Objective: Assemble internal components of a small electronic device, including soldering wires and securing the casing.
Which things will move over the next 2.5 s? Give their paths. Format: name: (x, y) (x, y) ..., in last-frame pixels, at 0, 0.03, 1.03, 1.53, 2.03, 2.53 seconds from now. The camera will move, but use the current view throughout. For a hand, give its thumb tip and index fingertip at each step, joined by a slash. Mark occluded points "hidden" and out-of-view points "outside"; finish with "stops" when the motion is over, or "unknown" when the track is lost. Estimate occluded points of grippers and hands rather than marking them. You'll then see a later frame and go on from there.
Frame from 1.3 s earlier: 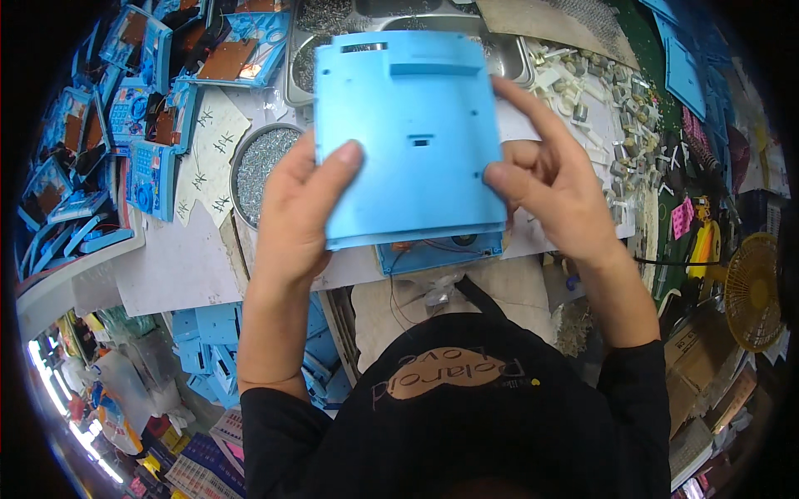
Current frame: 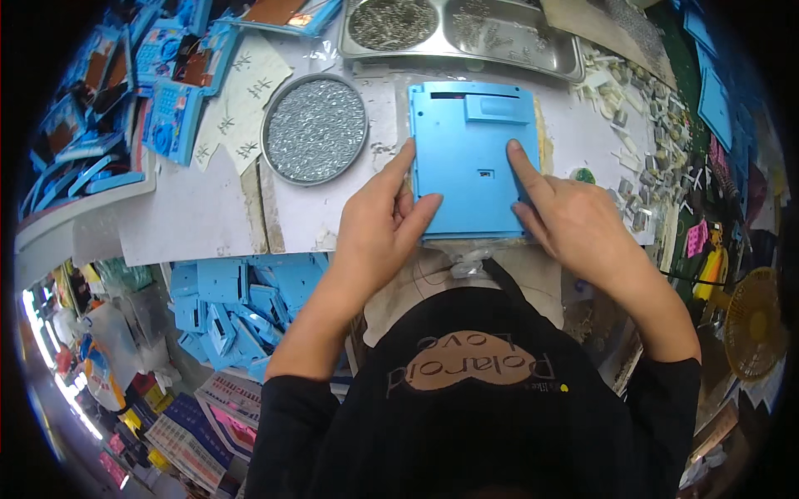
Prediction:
small metal screw: hidden hidden hidden (493, 80) (448, 128) hidden
left hand: (433, 207)/(415, 156) (425, 207)/(411, 158) (304, 136)/(303, 130) (320, 116)/(326, 113) (438, 129)/(445, 133) (411, 121)/(407, 111)
right hand: (521, 213)/(515, 144) (523, 216)/(515, 144) (358, 70)/(362, 61) (496, 88)/(495, 80) (469, 136)/(469, 123) (544, 101)/(543, 90)

